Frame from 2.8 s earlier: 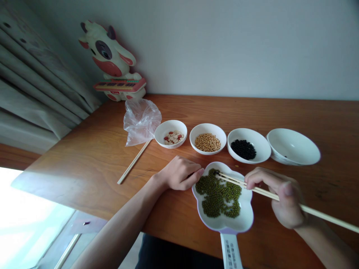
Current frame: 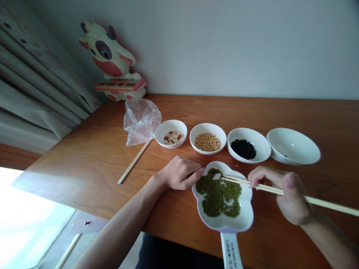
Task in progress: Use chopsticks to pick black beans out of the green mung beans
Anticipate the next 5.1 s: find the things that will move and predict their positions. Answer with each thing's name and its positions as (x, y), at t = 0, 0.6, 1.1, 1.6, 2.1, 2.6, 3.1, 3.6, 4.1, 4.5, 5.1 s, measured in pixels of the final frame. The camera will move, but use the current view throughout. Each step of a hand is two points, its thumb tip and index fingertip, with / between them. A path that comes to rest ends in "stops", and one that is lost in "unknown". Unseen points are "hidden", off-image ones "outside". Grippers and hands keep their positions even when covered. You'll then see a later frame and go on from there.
pair of wooden chopsticks: (289, 194) (305, 173) (287, 199) (284, 200) (284, 200) (300, 184) (287, 197) (288, 196) (288, 194) (289, 193) (292, 195)
right hand: (290, 179)/(256, 191) outside/(292, 166) (287, 184)/(252, 191) (270, 181)/(246, 190) (274, 183)/(247, 191) (354, 172)/(278, 178) (288, 182)/(252, 191) (285, 180)/(251, 191) unknown

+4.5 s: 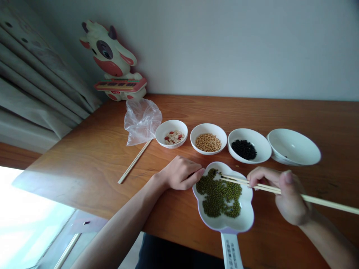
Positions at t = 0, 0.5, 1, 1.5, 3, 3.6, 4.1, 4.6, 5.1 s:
pair of wooden chopsticks: (289, 194) (292, 195) (291, 197) (290, 199) (288, 201) (283, 203) (286, 201) (289, 200) (283, 206)
right hand: (291, 176)/(255, 191) (306, 179)/(261, 191) (273, 181)/(256, 192) (287, 186)/(255, 195) (284, 185)/(250, 193) (263, 183)/(242, 192) unknown

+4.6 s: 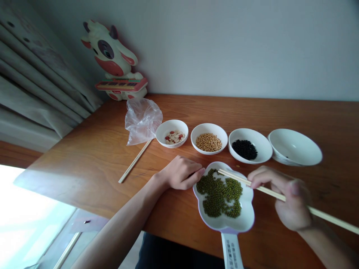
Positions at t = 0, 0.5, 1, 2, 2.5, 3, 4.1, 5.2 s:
pair of wooden chopsticks: (289, 200) (283, 206) (285, 202) (288, 198) (313, 171) hidden (308, 192) (281, 191)
right hand: (298, 184)/(256, 191) (264, 188)/(242, 192) (273, 183)/(247, 190) (280, 179)/(250, 190) outside/(306, 172) unknown

